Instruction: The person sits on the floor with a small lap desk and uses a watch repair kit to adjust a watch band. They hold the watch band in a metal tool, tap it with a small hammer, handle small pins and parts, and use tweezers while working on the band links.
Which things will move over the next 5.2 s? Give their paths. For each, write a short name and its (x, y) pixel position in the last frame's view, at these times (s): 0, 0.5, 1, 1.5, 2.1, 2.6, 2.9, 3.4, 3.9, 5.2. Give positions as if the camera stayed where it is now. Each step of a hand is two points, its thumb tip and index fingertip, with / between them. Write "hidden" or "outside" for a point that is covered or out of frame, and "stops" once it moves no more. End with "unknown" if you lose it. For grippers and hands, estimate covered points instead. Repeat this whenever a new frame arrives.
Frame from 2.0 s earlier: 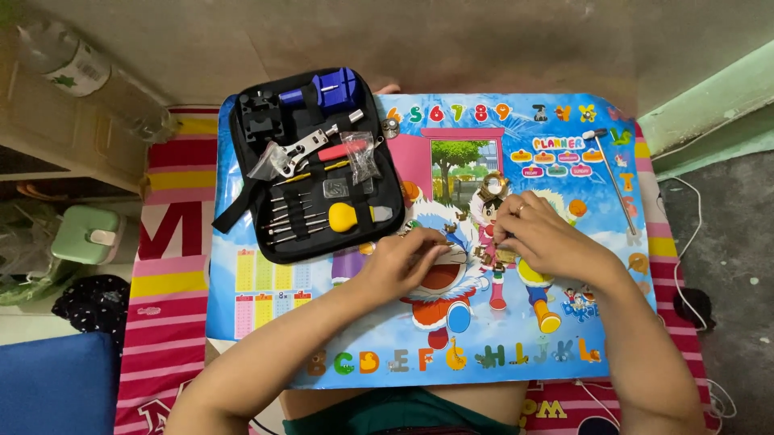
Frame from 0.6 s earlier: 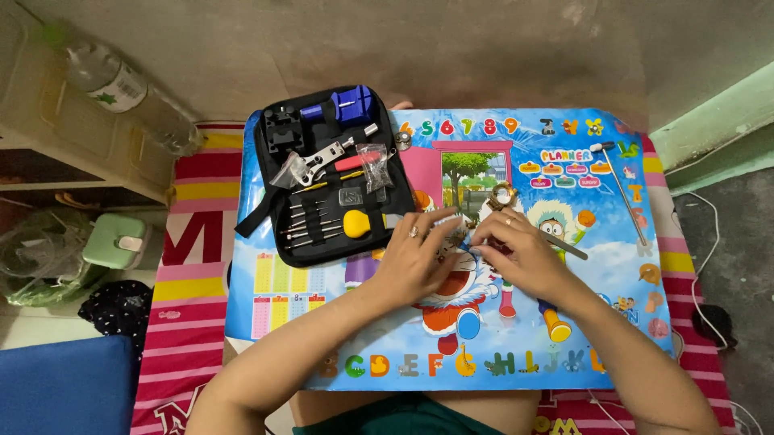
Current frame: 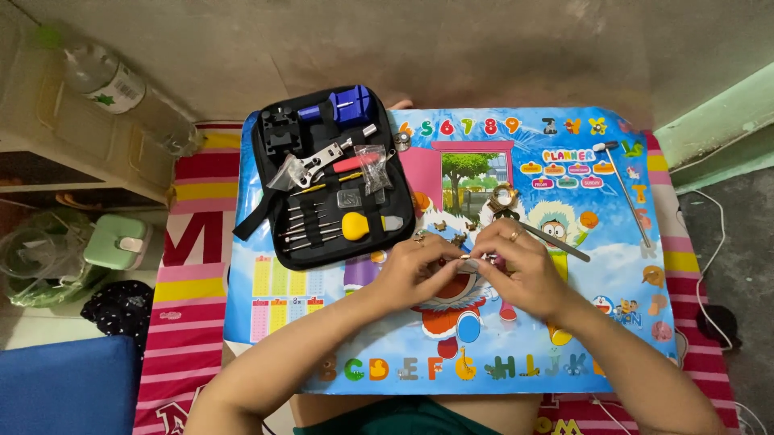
metal tweezers: (554, 240) (554, 240) (554, 240) (554, 240) (531, 226) (486, 244) (482, 244) (486, 245) (480, 261) (486, 271)
small metal watch band link piece: (466, 256) (459, 276) (471, 262) (459, 243) (461, 248) (466, 250) (465, 250) (464, 250) (469, 266) (468, 269)
left hand: (459, 265)/(466, 260) (469, 278)/(465, 281) (461, 263)/(468, 256) (459, 249)/(458, 255) (452, 247)/(455, 252) (456, 251)/(459, 255) (454, 253)/(457, 254) (452, 252)/(458, 253) (457, 262)/(466, 268) (460, 260)/(460, 274)
right hand: (477, 260)/(470, 262) (469, 269)/(462, 272) (479, 256)/(474, 254) (549, 205)/(548, 197) (522, 231)/(513, 223) (486, 253)/(479, 245) (487, 250)/(481, 244) (491, 246)/(483, 240) (480, 261)/(472, 261) (483, 281)/(478, 273)

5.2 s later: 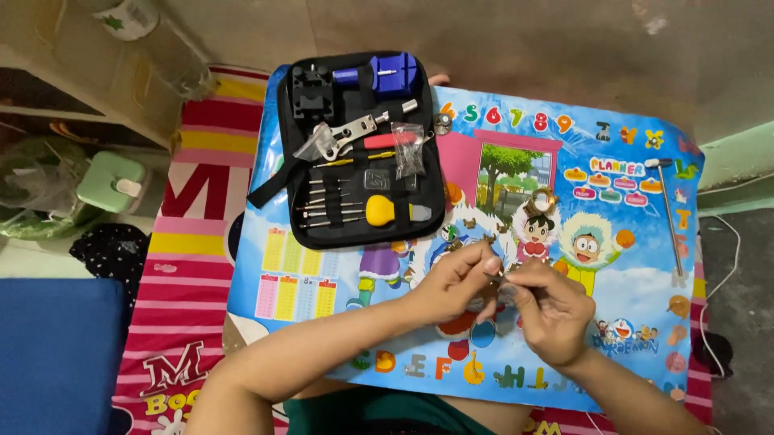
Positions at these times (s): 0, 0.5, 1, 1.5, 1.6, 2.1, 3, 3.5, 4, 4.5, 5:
metal tweezers: (518, 283) (541, 263) (565, 242) (558, 230) (557, 222) (590, 208) (595, 215) stops
small metal watch band link piece: (498, 277) (499, 266) (488, 242) (487, 237) (486, 235) hidden hidden hidden hidden hidden hidden
left hand: (494, 268)/(489, 281) (479, 255)/(483, 272) (475, 238)/(482, 259) (477, 220)/(480, 250) (475, 219)/(476, 247) (492, 268)/(490, 279) (490, 289)/(491, 293) (491, 294)/(488, 295) (489, 284)/(484, 287) (489, 296)/(488, 292) (490, 342)/(492, 332)
right hand: (510, 290)/(507, 283) (550, 268)/(542, 266) (555, 232)/(551, 237) (543, 232)/(540, 223) (549, 224)/(547, 214) (577, 200)/(581, 192) (488, 301)/(497, 291) (478, 306)/(482, 296) (486, 292)/(492, 277) (483, 294)/(484, 293) (559, 231)/(561, 224)

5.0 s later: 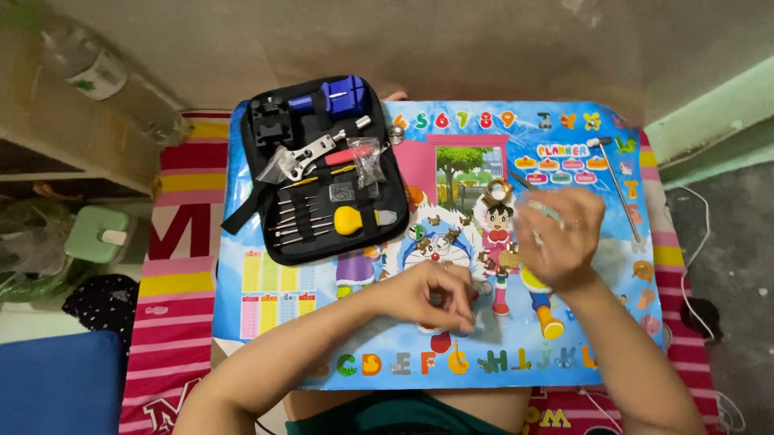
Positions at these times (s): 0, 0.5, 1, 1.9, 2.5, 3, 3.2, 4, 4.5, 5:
metal tweezers: (522, 182) (522, 182) (529, 189) (537, 192) (541, 203) stops
left hand: (465, 332)/(465, 322) (463, 334)/(463, 329) (461, 331)/(455, 327) (471, 326)/(463, 320) (419, 309)/(416, 305) (208, 347)/(211, 345) (195, 342)/(206, 340) (396, 425)/(391, 425) (370, 384)/(369, 379) (270, 374)/(275, 363)
right hand: (511, 218)/(512, 211) (565, 199)/(562, 193) (533, 178)/(538, 178) (550, 180)/(557, 187) (577, 200)/(578, 203) (603, 332)/(615, 304) (621, 341)/(633, 313) (495, 416)/(485, 426) unknown

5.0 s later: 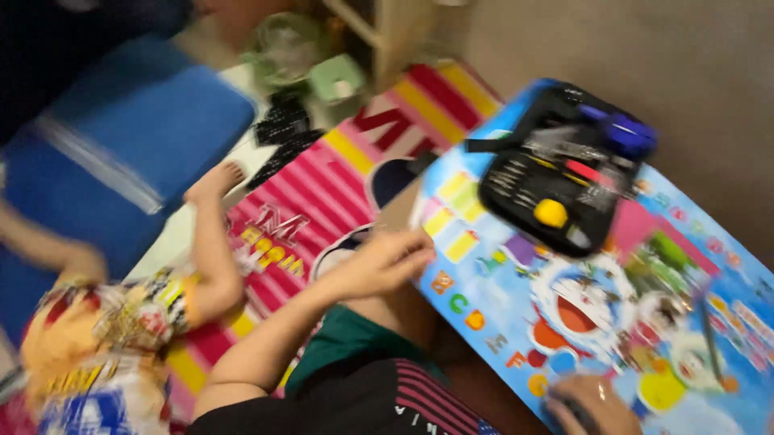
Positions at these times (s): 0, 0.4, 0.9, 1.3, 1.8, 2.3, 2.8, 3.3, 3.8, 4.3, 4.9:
metal tweezers: (710, 338) (710, 338) (710, 338) (710, 338) (710, 338) (710, 338) (710, 338) (710, 338) (710, 338) (710, 338) (678, 322)
black watch repair kit case: (568, 169) (548, 170) (557, 174) (540, 173) (522, 170) stops
small clear plastic parts bag: (531, 145) (531, 145) (531, 145) (531, 145) (531, 145) (531, 145) (553, 106) (520, 145) stops
lap desk with blue Doraemon cover: (605, 284) (598, 304) (647, 323) (618, 315) (587, 306) stops
left hand: (433, 265)/(433, 263) (468, 238)/(472, 223) (478, 185)/(476, 189) (463, 214)/(460, 215) (467, 226)/(462, 224) (479, 206)/(479, 206) (551, 111)/(552, 106) (570, 134)/(565, 126) (760, 251)/(753, 247) (698, 256)/(693, 256) (576, 309)/(584, 309)
right hand: (550, 396)/(550, 371) (574, 259)/(571, 249) (695, 268)/(697, 261) (546, 315)/(568, 277) (516, 351)/(506, 319) (513, 351)/(503, 321) (510, 356)/(502, 329) (505, 349)/(498, 320) (687, 310)/(690, 311) outside (678, 339)/(687, 325)

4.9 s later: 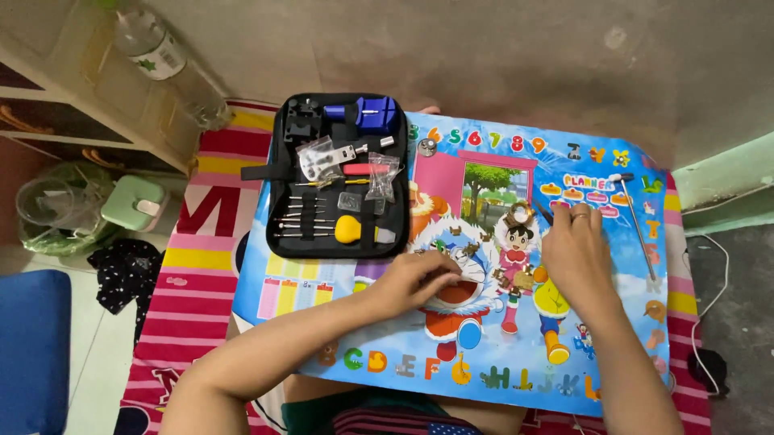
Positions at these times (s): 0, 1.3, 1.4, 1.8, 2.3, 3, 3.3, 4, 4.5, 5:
metal tweezers: (547, 216) (504, 242) (501, 246) (504, 243) (516, 242) (510, 257) (505, 257) (504, 255) (505, 259) (512, 254)
small metal watch band link piece: hidden hidden hidden hidden (467, 266) (462, 261) (461, 260) (455, 254) (451, 253) (460, 249)
left hand: (453, 275)/(458, 270) (457, 283)/(457, 280) (457, 283)/(457, 280) (457, 283)/(458, 280) (460, 272)/(465, 274) (454, 264)/(459, 269) (457, 267)/(459, 268) (458, 257)/(456, 264) (450, 245)/(452, 256) (456, 245)/(459, 256)
right hand: (555, 229)/(557, 211) (489, 255)/(491, 246) (485, 259)/(487, 250) (491, 248)/(493, 243) (494, 247)/(493, 246) (481, 257)/(483, 259) (478, 256)/(478, 259) (476, 252)/(475, 259) (475, 251)/(476, 259) (487, 247)/(486, 255)

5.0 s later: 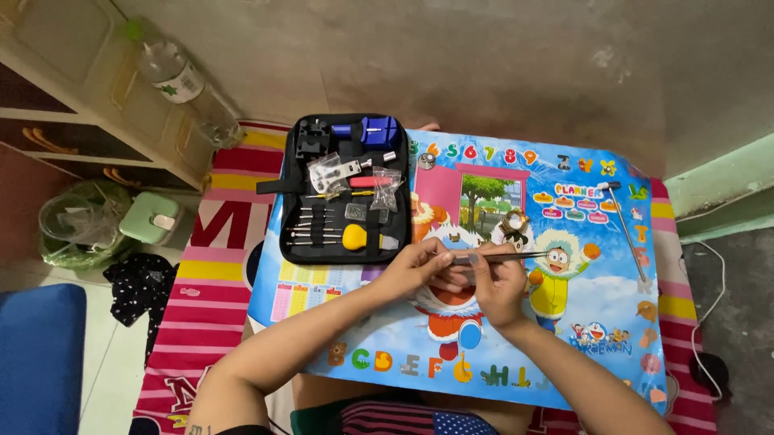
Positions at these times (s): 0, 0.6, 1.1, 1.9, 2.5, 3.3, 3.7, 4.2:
metal tweezers: (498, 257) (510, 258) (575, 240) (573, 214) (566, 239) stops
small metal watch band link piece: (452, 257) (459, 255) (479, 239) hidden hidden hidden hidden hidden
left hand: (449, 253)/(452, 263) (448, 249)/(458, 253) (474, 238)/(478, 241) (484, 254)/(485, 252) (465, 276)/(472, 271) (424, 253)/(430, 253) stops
right hand: (476, 253)/(476, 261) (485, 251)/(482, 261) (550, 222)/(551, 233) (561, 225)/(568, 211) (646, 307)/(662, 300) (631, 320)/(659, 298) (623, 332)/(662, 299) (626, 334)/(655, 297)

